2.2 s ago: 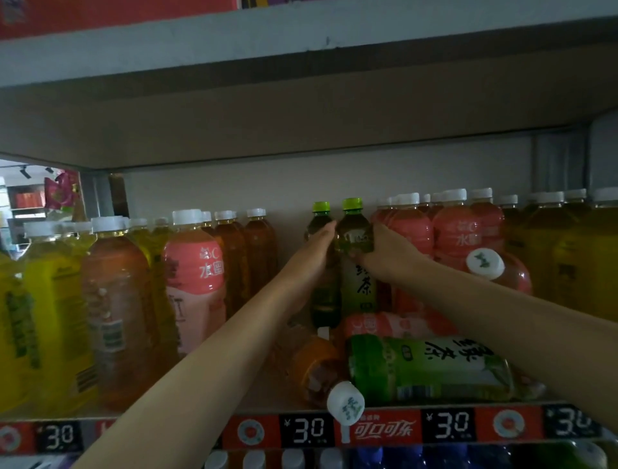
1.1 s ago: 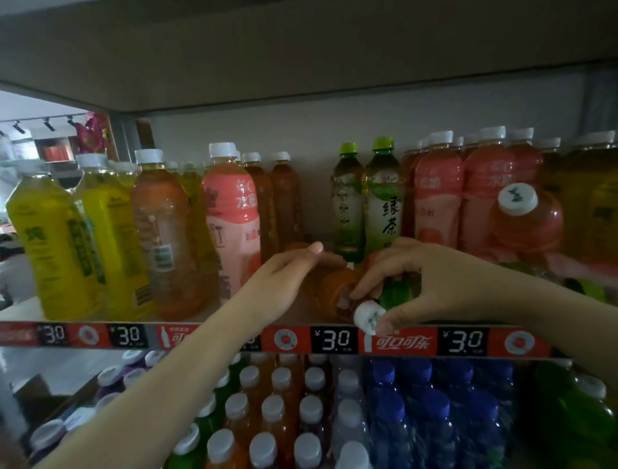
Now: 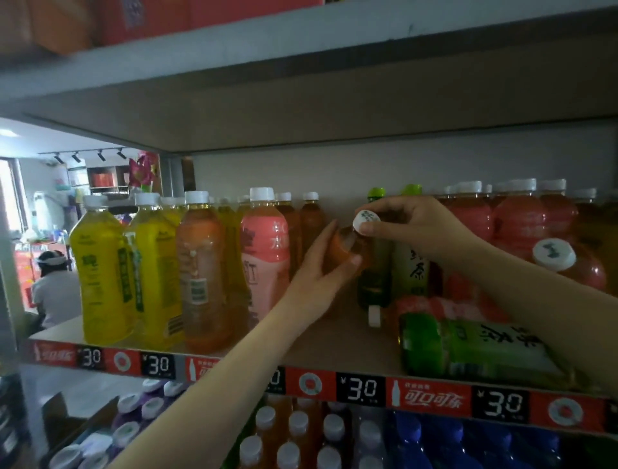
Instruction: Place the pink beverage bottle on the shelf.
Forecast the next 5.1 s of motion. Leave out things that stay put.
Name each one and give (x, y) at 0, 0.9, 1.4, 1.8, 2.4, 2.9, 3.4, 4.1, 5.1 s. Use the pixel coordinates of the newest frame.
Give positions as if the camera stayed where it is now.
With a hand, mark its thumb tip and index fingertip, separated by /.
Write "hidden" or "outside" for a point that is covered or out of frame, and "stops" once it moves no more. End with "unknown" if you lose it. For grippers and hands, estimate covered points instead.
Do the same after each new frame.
orange drink bottle: (343, 256) (330, 247) (321, 252) stops
pink peach drink bottle: (444, 312) (444, 312) (444, 312) (428, 308) (409, 273) (390, 256) (347, 266) (346, 258) (346, 258)
green tea bottle: (488, 352) (488, 352) (488, 352) (488, 352) (488, 352) (488, 352) (488, 352) (488, 352) (509, 351)
left hand: (360, 257)/(339, 218) (355, 237)/(332, 205) (384, 301)/(388, 302) (363, 300)/(371, 298) (374, 223)/(372, 229) (388, 158)/(375, 183) (354, 190)/(345, 181) (431, 272)/(438, 265) (478, 359)/(487, 319)
right hand: (359, 227)/(354, 214) (384, 242)/(379, 229) (433, 330)/(406, 305) (447, 359)/(418, 309) (397, 290)/(402, 241) (366, 240)/(377, 209) (335, 248)/(345, 230) (450, 293)/(446, 272) (558, 357)/(537, 307)

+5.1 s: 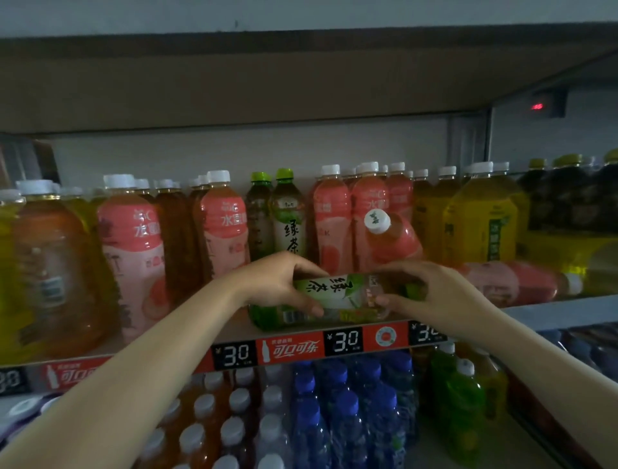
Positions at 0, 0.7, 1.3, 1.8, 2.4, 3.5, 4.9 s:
green tea bottle: (336, 298) (280, 247) (274, 248) stops
pink peach drink bottle: (393, 244) (393, 244) (393, 244) (393, 244) (384, 279) (376, 231) (337, 241)
left hand: (328, 310)/(340, 278) (288, 265)/(288, 242) (284, 259)/(268, 232) (310, 262)/(312, 251) (354, 277)/(347, 266) (357, 217)/(362, 200) (431, 283)/(446, 277)
right hand: (372, 297)/(367, 263) (292, 244)/(305, 197) (285, 260)/(291, 231) (341, 262)/(335, 249) (375, 294)/(352, 259) (364, 214)/(356, 191) (458, 265)/(453, 240)

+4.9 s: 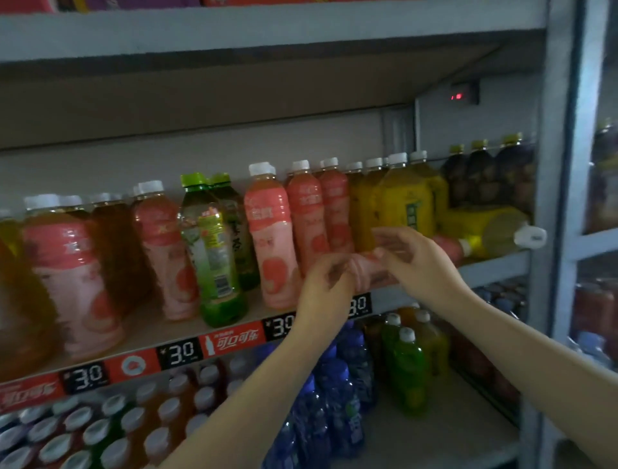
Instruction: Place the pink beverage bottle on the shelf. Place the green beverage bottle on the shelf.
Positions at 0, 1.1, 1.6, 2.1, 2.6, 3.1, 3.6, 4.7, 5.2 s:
pink peach drink bottle: (391, 265) (395, 263) (358, 228) (339, 225) (335, 228) stops
large yellow drink bottle: (483, 232) (483, 232) (483, 232) (483, 232) (483, 232) (472, 236) (473, 232) (439, 210) (444, 207)
left hand: (352, 265)/(361, 259) (410, 270)/(398, 239) (371, 229)/(349, 204) (351, 226)/(333, 207) (419, 225)/(416, 213) (522, 235)/(511, 214) (509, 231)/(504, 203) (463, 204)/(454, 179) (456, 204)/(451, 182)
right hand: (374, 247)/(369, 226) (431, 253)/(412, 226) (384, 185)/(386, 160) (359, 214)/(353, 195) (439, 215)/(431, 193) (534, 233)/(522, 219) (518, 231)/(514, 213) (458, 177)/(459, 158) (461, 190)/(473, 163)

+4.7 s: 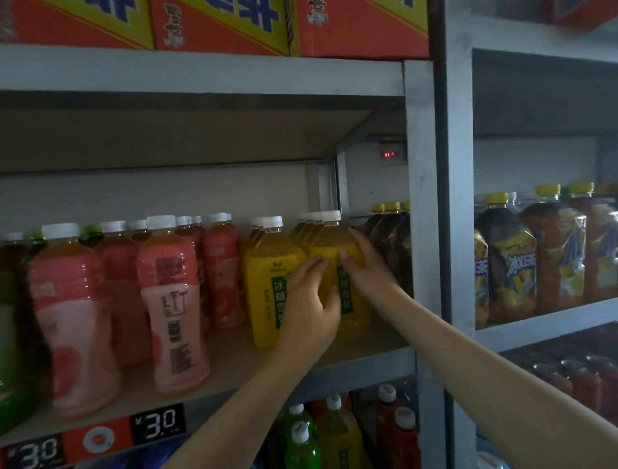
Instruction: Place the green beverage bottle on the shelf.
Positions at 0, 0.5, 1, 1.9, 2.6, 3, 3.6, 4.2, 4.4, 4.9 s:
pink peach drink bottle: (172, 306) (172, 306) (172, 306) (172, 306) (176, 303) (192, 299) (204, 291) (210, 282) (210, 280) (180, 266)
left hand: (334, 281)/(328, 250) (319, 283)/(318, 255) (297, 283)/(237, 253) (272, 295)/(233, 252) (173, 317)/(161, 290) (177, 313)/(179, 289) (199, 303)/(209, 294) (206, 284)/(225, 287) (203, 289)/(223, 292) (151, 314)/(164, 298)
right hand: (340, 246)/(348, 224) (339, 262)/(358, 231) (319, 286)/(362, 240) (289, 293)/(313, 248) (182, 306)/(199, 278) (190, 312)/(204, 289) (210, 303)/(200, 299) (217, 280)/(216, 305) (219, 286)/(214, 308) (178, 305)/(186, 290)

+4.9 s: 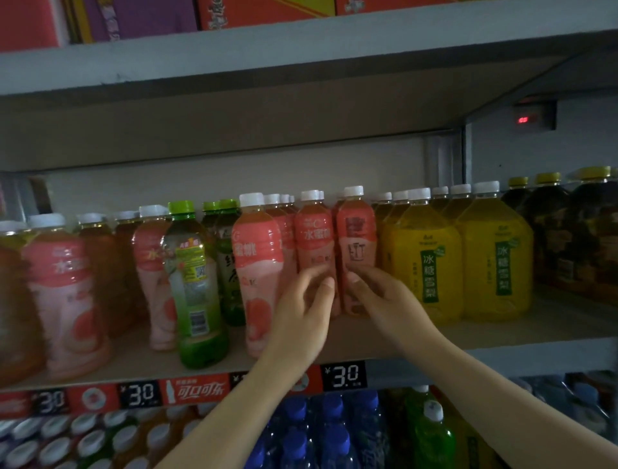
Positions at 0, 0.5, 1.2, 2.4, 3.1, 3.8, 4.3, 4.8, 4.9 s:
pink peach drink bottle: (155, 278) (155, 278) (155, 278) (155, 278) (155, 278) (155, 277) (160, 279) (116, 241) (138, 239)
pink peach drink bottle: (259, 275) (262, 275) (355, 262) (363, 262) stops
left hand: (332, 277)/(337, 264) (267, 289)/(251, 269) (357, 277)/(359, 258) (363, 291)/(362, 274) (274, 303)/(279, 285) (151, 287)/(133, 265) (168, 292)/(159, 270) (131, 272)/(122, 238) (152, 267)/(147, 237)
right hand: (346, 272)/(343, 260) (267, 284)/(265, 276) (362, 270)/(359, 262) (380, 288)/(385, 277) (298, 299)/(307, 280) (170, 306)/(214, 268) (175, 304)/(217, 266) (206, 292)/(232, 262) (241, 297)/(255, 276)

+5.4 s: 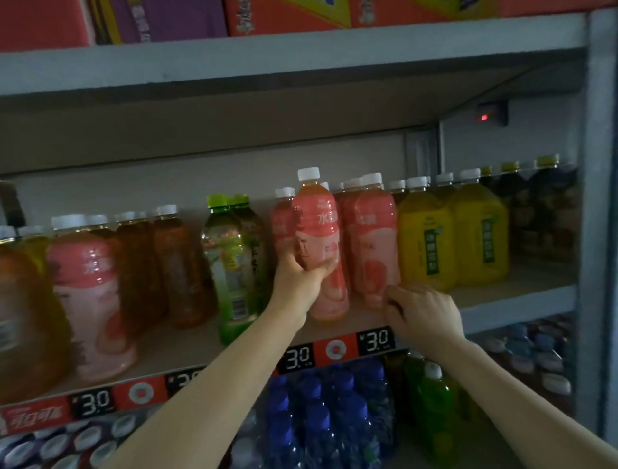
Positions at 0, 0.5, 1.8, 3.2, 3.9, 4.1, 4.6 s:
pink peach drink bottle: (319, 246) (331, 249) (338, 249) stops
pink peach drink bottle: (90, 299) (90, 299) (90, 299) (106, 286) (276, 249) (294, 255) (297, 255)
left hand: (338, 255)/(313, 241) (348, 261)/(316, 241) (313, 274)/(306, 259) (132, 303)/(97, 286) (296, 270)/(276, 249) (312, 268)/(292, 251) (311, 270)/(293, 251)
right hand: (386, 299)/(389, 308) (386, 301)/(391, 305) (361, 301)/(369, 302) (239, 313)/(254, 309) (353, 286)/(358, 283) (359, 291)/(364, 290) (358, 297)/(362, 295)

